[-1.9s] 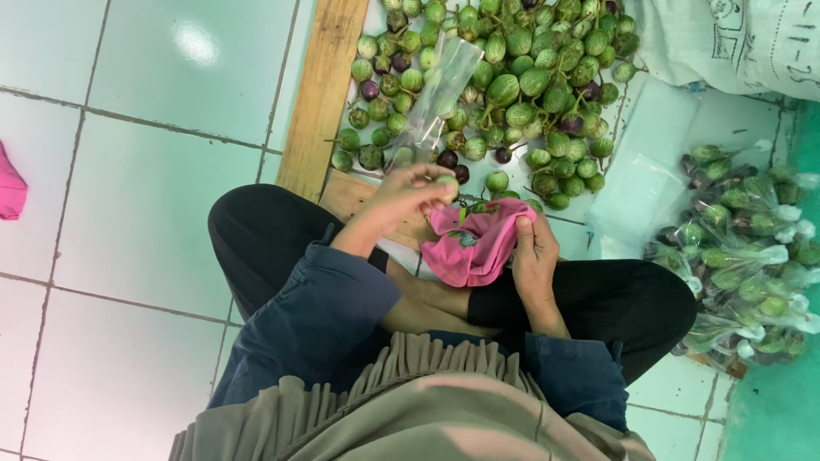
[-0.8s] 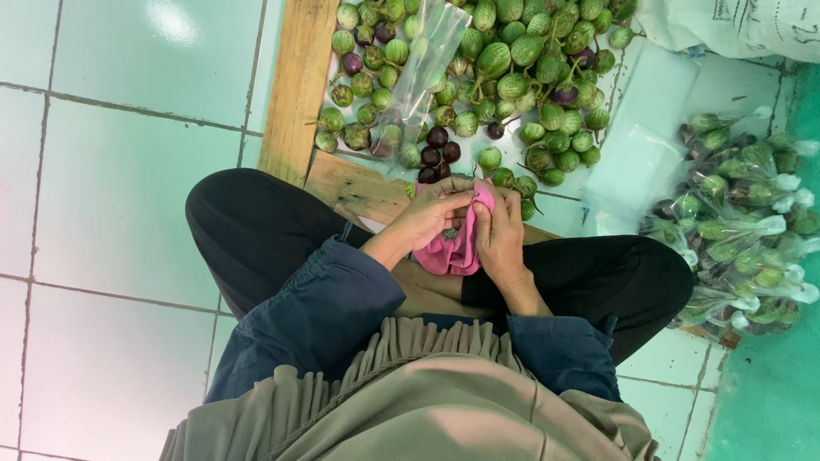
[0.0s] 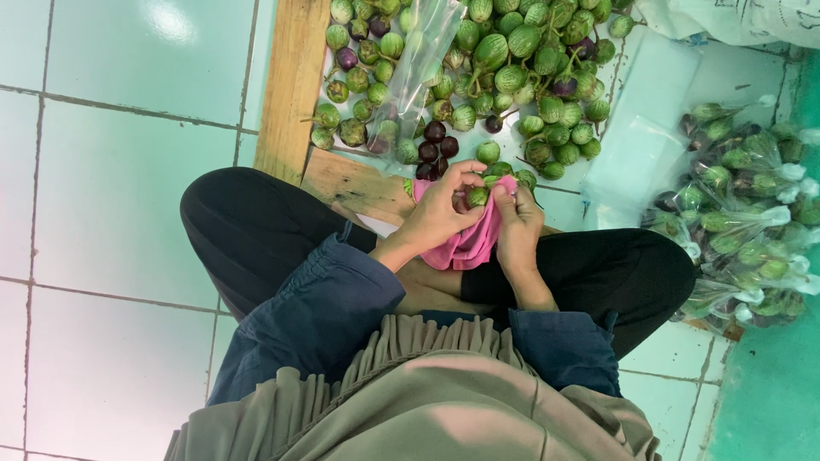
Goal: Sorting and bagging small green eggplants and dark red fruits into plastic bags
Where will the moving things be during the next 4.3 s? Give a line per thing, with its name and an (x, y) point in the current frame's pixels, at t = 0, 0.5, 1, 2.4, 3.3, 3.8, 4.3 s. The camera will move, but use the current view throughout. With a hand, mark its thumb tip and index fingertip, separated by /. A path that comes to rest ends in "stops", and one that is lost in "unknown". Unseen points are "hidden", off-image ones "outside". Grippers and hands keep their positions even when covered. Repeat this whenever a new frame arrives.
pink cloth: (464, 237) (460, 236) (482, 221) (449, 238) (451, 224) stops
small green eggplant: (477, 196) (473, 202) (471, 195) hidden (476, 135) (483, 129) (420, 75)
clear plastic bag: (415, 79) (415, 79) (415, 79) (415, 79) (421, 59) (422, 80) (402, 107)
left hand: (481, 211)/(484, 164) (476, 212)/(476, 164) (466, 183)/(476, 176) (463, 184)/(460, 195) (421, 43)/(437, 20) (422, 27)/(428, 19) (398, 82)/(395, 93)
right hand: (498, 187)/(495, 201) (484, 197)/(488, 203) (518, 184)/(518, 190) (471, 207)/(461, 189) (499, 118)/(489, 129) (506, 118)/(502, 130) (434, 51)/(442, 72)

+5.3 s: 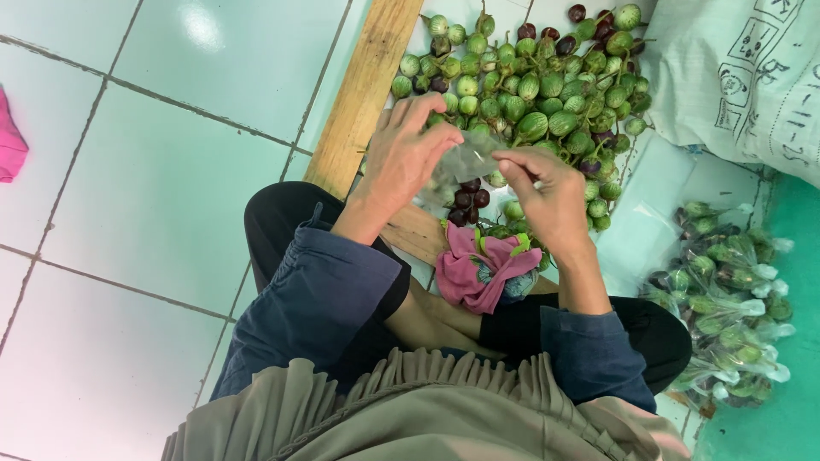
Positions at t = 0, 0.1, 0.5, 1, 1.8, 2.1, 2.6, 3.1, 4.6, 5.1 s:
pink cloth: (482, 269) (482, 269) (482, 269) (484, 269) (494, 265) (468, 280) (481, 281) (474, 283) (484, 274) (479, 278)
small green eggplant: (379, 151) (379, 151) (379, 151) (377, 150) (480, 233) (488, 239) (499, 250) (501, 260) (475, 253) (479, 259)
clear plastic bag: (455, 169) (457, 157) (468, 134) stops
left hand: (453, 139)/(451, 144) (444, 127)/(450, 126) (383, 117)/(392, 103) (359, 159)/(362, 150) (465, 235)/(462, 238) (485, 264)/(472, 276) (485, 254)/(476, 268) (496, 261)/(485, 275) (490, 276)/(484, 249) (490, 275)/(481, 259)
right hand: (504, 160)/(493, 155) (525, 169)/(516, 161) (551, 240)/(546, 249) (514, 274)/(517, 258) (546, 237)/(532, 233) (487, 248)/(488, 247) (536, 238)/(516, 244) (522, 241)/(504, 264) (493, 249)/(497, 259) (492, 249)/(493, 258)

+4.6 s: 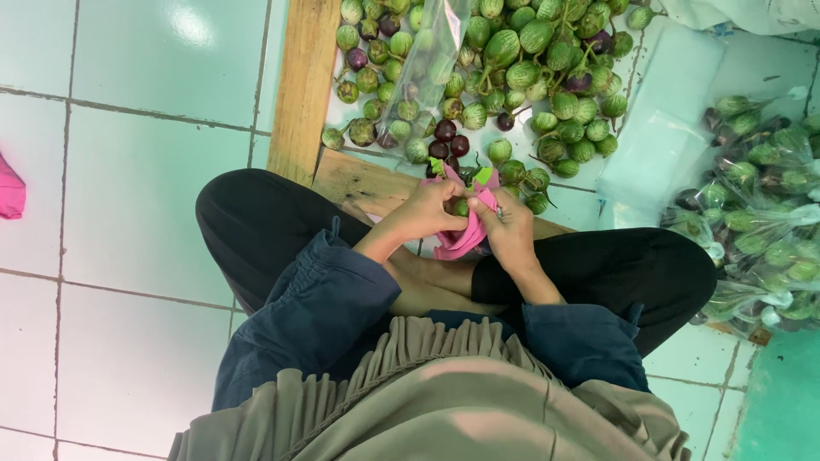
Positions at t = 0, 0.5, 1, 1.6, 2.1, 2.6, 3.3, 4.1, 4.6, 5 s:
small green eggplant: (457, 206) (459, 213) (456, 188) (485, 180) (491, 179) (507, 146) hidden hidden hidden hidden
clear plastic bag: (424, 79) (424, 79) (424, 79) (433, 54) (423, 81) (443, 119) (410, 151) (471, 100) (478, 65) (472, 111)
left hand: (476, 228)/(468, 201) (470, 228)/(463, 212) (462, 201)/(467, 173) (435, 71)/(451, 50) (430, 39)/(424, 37) (427, 139)/(421, 140) (412, 121)/(394, 133) (434, 202)/(446, 161) (439, 184)/(438, 152) (435, 169)/(442, 144)
right hand: (467, 200)/(475, 210) (468, 200)/(472, 209) (510, 197)/(521, 187) (497, 162)/(492, 181) (509, 163)/(503, 169) (534, 136)/(534, 133) (407, 175)/(431, 143) (526, 46)/(516, 60) (435, 127)/(482, 9) (464, 99)/(460, 108)

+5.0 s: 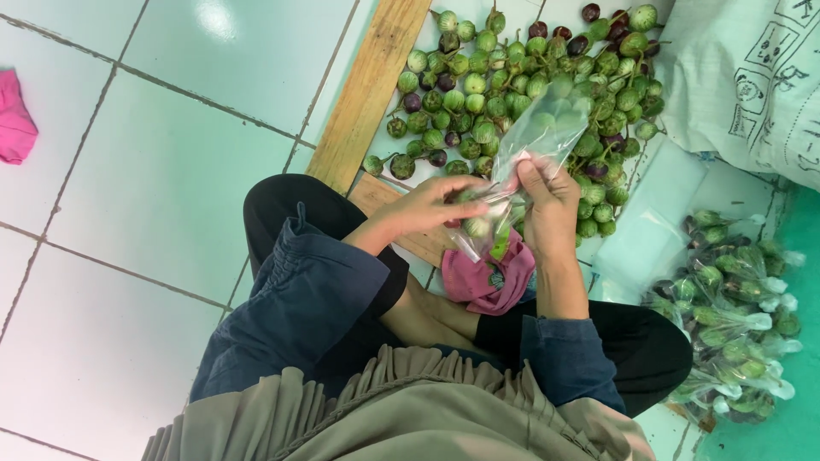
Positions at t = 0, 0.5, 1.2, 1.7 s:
clear plastic bag: (519, 173) (509, 172) (498, 211) (479, 230)
left hand: (487, 215)/(487, 194) (484, 207)/(454, 205) (474, 263)/(472, 246) (463, 262)/(463, 240)
right hand: (521, 162)/(515, 169) (536, 155)/(527, 154) (593, 154)/(602, 144) (504, 183)/(512, 193)

